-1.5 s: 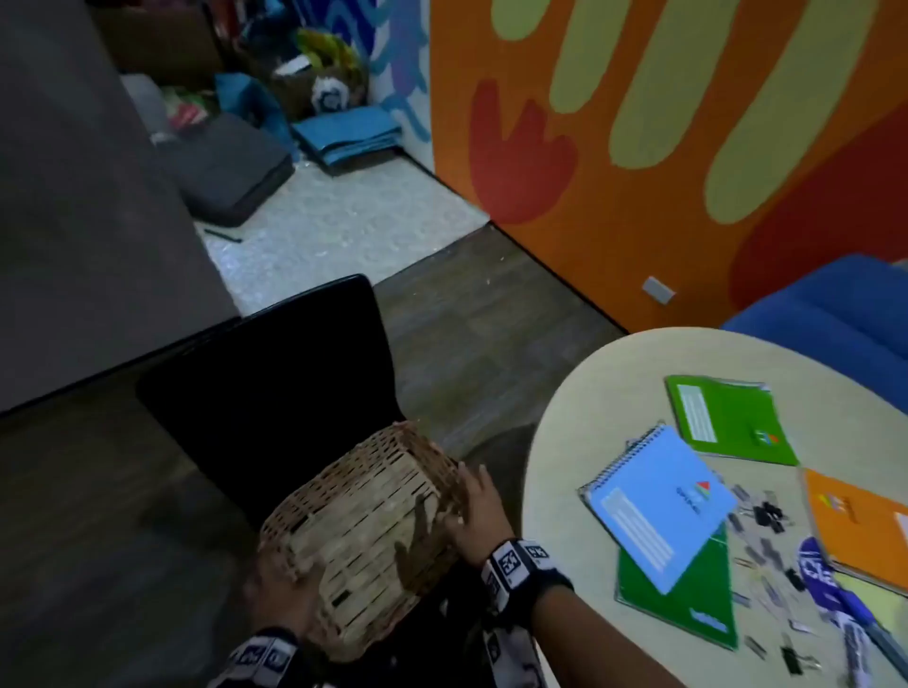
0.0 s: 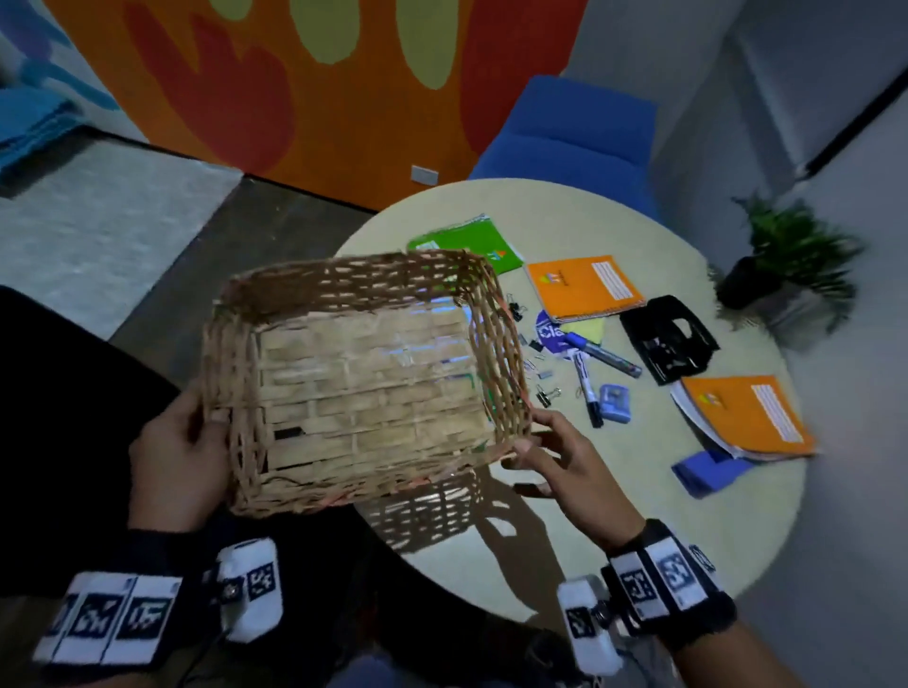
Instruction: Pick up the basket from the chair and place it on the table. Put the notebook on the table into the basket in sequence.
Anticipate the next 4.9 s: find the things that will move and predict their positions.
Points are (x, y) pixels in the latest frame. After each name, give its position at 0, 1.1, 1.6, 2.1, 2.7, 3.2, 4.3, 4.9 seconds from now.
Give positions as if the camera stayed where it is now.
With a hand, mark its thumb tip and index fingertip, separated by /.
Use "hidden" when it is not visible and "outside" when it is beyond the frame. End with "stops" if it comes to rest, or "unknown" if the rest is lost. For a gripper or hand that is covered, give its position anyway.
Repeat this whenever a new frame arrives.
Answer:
wicker basket: (366, 383) (546, 523) stops
orange spiral notebook: (746, 416) (746, 416) (757, 410) (734, 379) (587, 508) (578, 514) (567, 496) (567, 496)
light blue spiral notebook: (443, 319) (443, 319) (443, 319) (443, 319) (443, 319) (443, 319) (416, 332) (526, 504)
left hand: (225, 410)/(229, 370) (553, 371)/(550, 357) (726, 433)/(707, 423) (656, 371)/(649, 361) (561, 524)/(546, 554) (536, 521)/(529, 536) (383, 335)/(387, 338) (486, 501)/(466, 510)
right hand: (517, 442)/(514, 415) (792, 513)/(786, 522) (768, 443)/(757, 450) (768, 436)/(789, 407) (654, 510)/(644, 470) (610, 560)/(613, 520) (433, 366)/(444, 370) (575, 521)/(568, 493)

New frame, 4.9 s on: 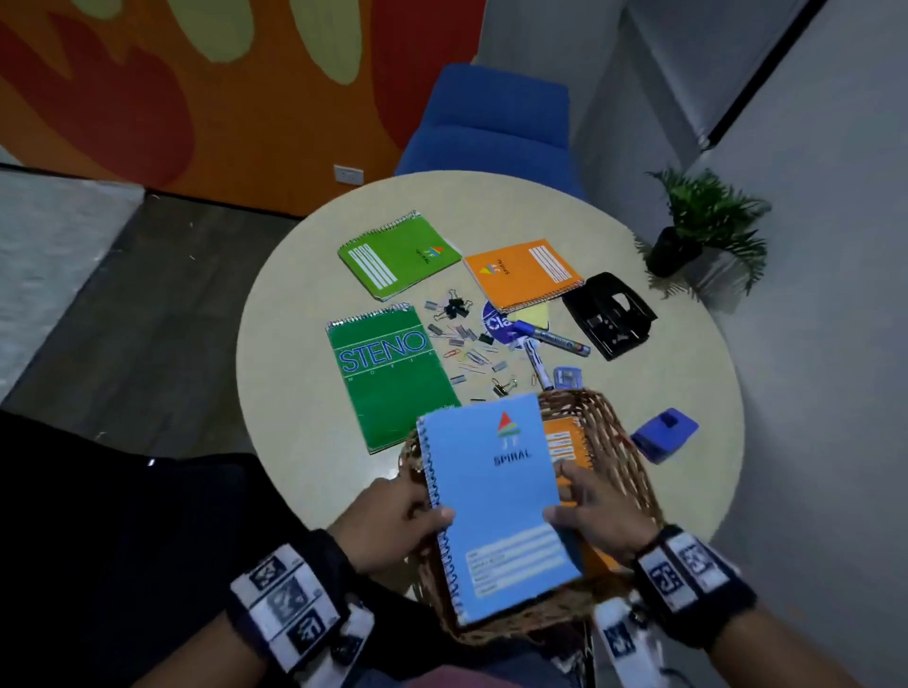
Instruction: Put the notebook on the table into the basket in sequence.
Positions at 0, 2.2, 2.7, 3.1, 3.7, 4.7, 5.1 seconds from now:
light blue spiral notebook: (497, 506) (446, 529) stops
dark green steno pad: (393, 376) (379, 358) (486, 428) (529, 532) (531, 529) (538, 498) (540, 486)
orange spiral notebook: (522, 274) (522, 274) (522, 274) (522, 274) (522, 274) (527, 284) (535, 290)
left hand: (456, 513)/(437, 524) (342, 360)/(339, 362) (442, 426)/(445, 398) (470, 515)/(451, 525) (495, 478)/(465, 484) (502, 262)/(481, 276) (488, 277)/(485, 253)
right hand: (547, 512)/(536, 485) (422, 344)/(432, 344) (540, 423)/(545, 394) (594, 518)/(595, 487) (538, 460)/(541, 436) (539, 279)/(541, 285) (572, 289)/(573, 263)

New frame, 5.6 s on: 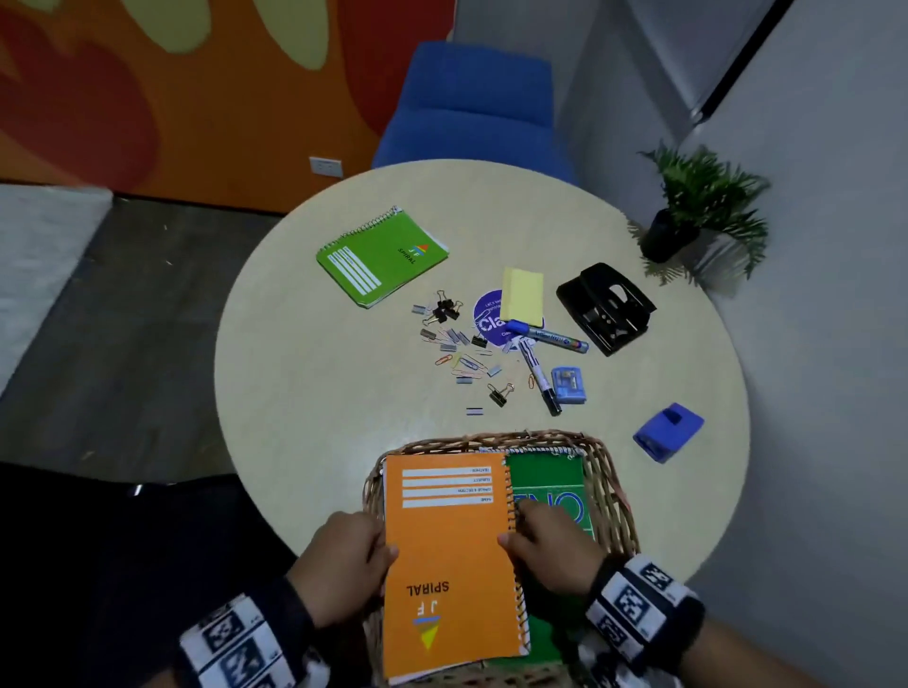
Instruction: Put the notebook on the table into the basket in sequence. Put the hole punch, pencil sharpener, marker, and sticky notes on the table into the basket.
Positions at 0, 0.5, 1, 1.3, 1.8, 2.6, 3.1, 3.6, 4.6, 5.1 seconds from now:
light green spiral notebook: (382, 257) (382, 257) (390, 254) (390, 268) (366, 269) (548, 551) (538, 545) (543, 579) stops
large black hole punch: (606, 306) (606, 306) (606, 306) (606, 306) (606, 306) (606, 306) (606, 306) (596, 305) (539, 464) (536, 511)
left hand: (398, 542)/(378, 563) (418, 578)/(406, 568) (348, 259)/(340, 253) (372, 251)/(324, 227) (326, 258)/(327, 255) (498, 554)/(503, 531) (497, 545)/(473, 536) (446, 526)/(448, 498) (511, 463)/(498, 438) (528, 506)/(528, 481)
right hand: (497, 532)/(497, 529) (487, 540)/(511, 542) (467, 284)/(459, 283) (417, 284)/(430, 278) (397, 295)/(400, 293) (605, 600)/(605, 544) (582, 608)/(560, 550) (620, 314)/(628, 298) (574, 523)/(560, 484) (612, 520)/(590, 523)

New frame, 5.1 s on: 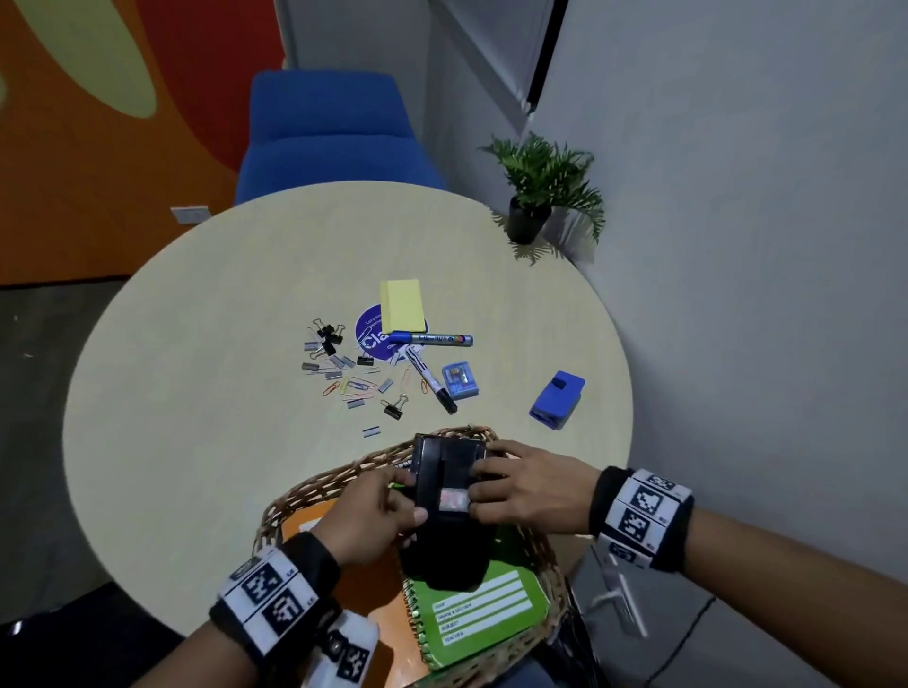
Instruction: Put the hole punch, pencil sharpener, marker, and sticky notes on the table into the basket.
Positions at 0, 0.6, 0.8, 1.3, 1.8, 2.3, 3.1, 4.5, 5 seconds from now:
large black hole punch: (450, 511) (445, 543) (446, 534) (463, 517) stops
small blue hole punch: (556, 399) (555, 406) (557, 412) (584, 417) (469, 645) (491, 596) hidden hidden (515, 581)
light blue pencil sharpener: (458, 380) (458, 380) (458, 380) (458, 380) (458, 380) (458, 380) (474, 384) (427, 617) (434, 616)
white marker with black cap: (430, 379) (430, 379) (430, 379) (430, 379) (430, 379) (430, 379) (439, 398) (403, 389) (398, 551)
left hand: (421, 513)/(420, 487) (416, 548)/(417, 502) (419, 549)/(415, 502) (420, 536)/(401, 487) (298, 541)/(305, 520) (303, 532)/(309, 520) (437, 374)/(434, 365) (415, 389)/(391, 393) (405, 535)/(387, 493)
right hand: (499, 501)/(484, 510) (564, 398)/(542, 376) (564, 406)/(549, 398) (591, 423)/(600, 424) outside/(486, 680) (494, 644)/(485, 569) (477, 388)/(463, 356) (428, 615)/(408, 570) (448, 351)/(440, 337)

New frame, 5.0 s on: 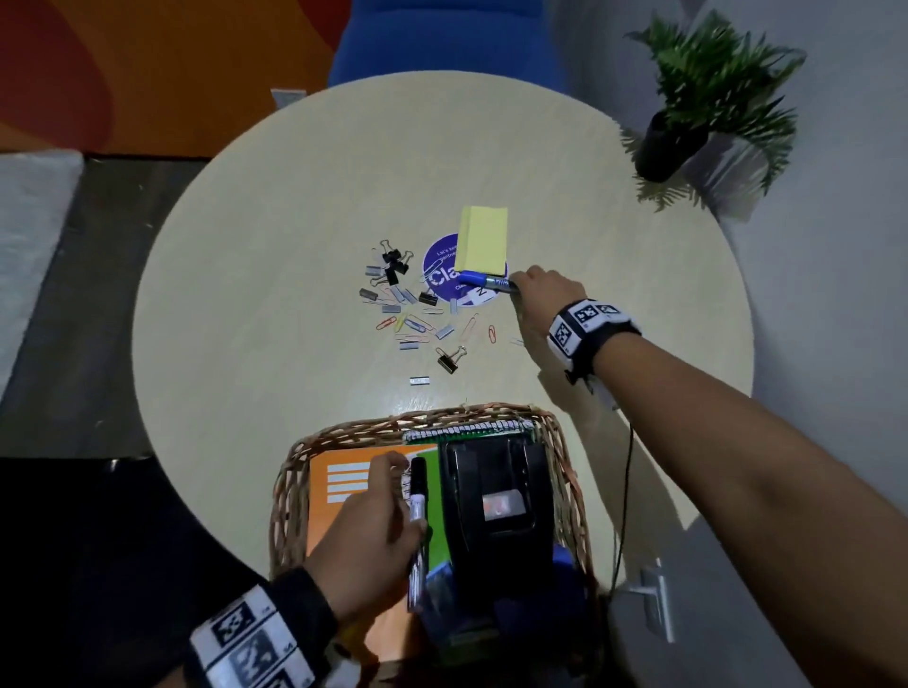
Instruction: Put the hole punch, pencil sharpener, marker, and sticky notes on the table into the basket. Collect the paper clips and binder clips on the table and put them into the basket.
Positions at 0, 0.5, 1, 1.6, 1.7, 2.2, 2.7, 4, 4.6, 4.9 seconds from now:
white marker with black cap: (417, 528) (446, 529) (444, 494) stops
blue marker: (494, 284) (578, 348) (557, 469) (561, 487) stops
yellow sticky note pad: (482, 240) (482, 240) (482, 240) (481, 240) (478, 237) (471, 213) (350, 500) (367, 491) stops
black binder clip: (448, 362) (448, 362) (448, 362) (448, 362) (448, 362) (448, 362) (448, 362) hidden (430, 318) (411, 341)
left hand: (427, 515)/(417, 464) (451, 493)/(434, 441) (392, 483)/(386, 456) (380, 317)/(369, 311) (331, 332)/(322, 325) (202, 421)/(196, 413) (189, 446)/(189, 433) (389, 301)/(392, 301) (345, 335)/(356, 331) (343, 465)/(354, 462)
right hand: (524, 305)/(519, 286) (583, 375)/(586, 375) (573, 513)/(564, 494) (467, 251)/(503, 260) (446, 244)/(488, 252) (493, 235)/(487, 235) (365, 537)/(363, 536) (428, 354)/(432, 351) (413, 332)/(418, 328) (411, 346)/(397, 343)

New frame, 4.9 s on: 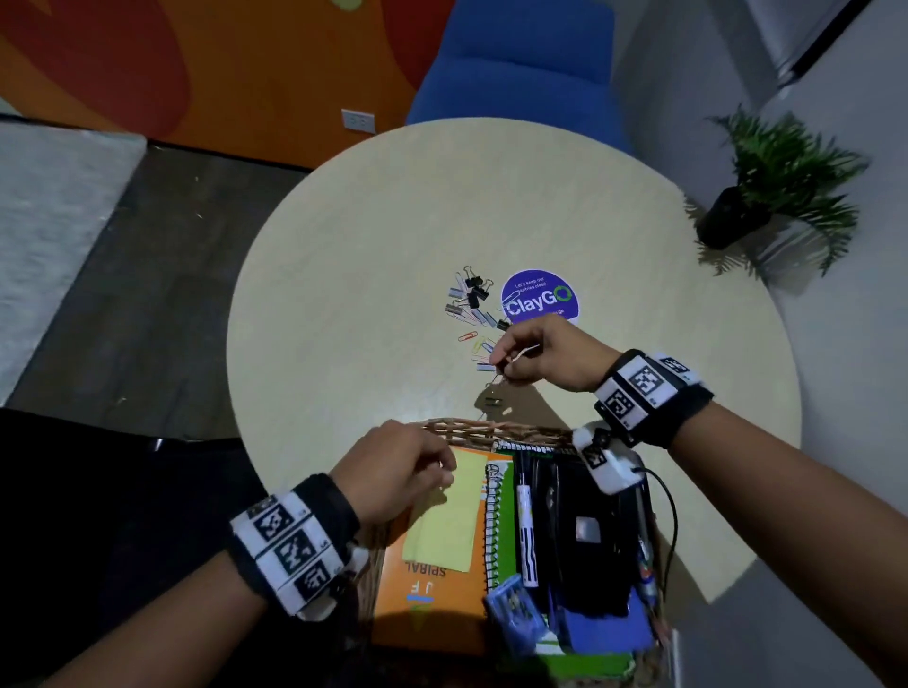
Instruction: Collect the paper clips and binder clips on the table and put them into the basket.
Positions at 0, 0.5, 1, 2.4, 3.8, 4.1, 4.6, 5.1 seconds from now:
black binder clip: (505, 365) (473, 469) stops
black binder clip: (504, 325) (504, 325) (501, 326) (499, 408) (487, 484) stops
blue paper clip: (608, 362) (608, 362) (608, 362) (608, 362) (604, 362) (601, 347) (474, 461) (474, 461)
left hand: (448, 472)/(451, 471) (426, 352)/(426, 345) (474, 303)/(472, 296) (469, 438)/(479, 428) (505, 355)/(499, 357) (480, 422)/(489, 433) (460, 366)/(461, 366) (505, 362)/(479, 364)
right hand: (511, 369)/(498, 365) (488, 394)/(472, 388) (510, 332)/(503, 321) (525, 385)/(503, 398) (613, 366)/(612, 371) (610, 353)/(612, 358) (502, 444)/(486, 444) (604, 382)/(601, 377)

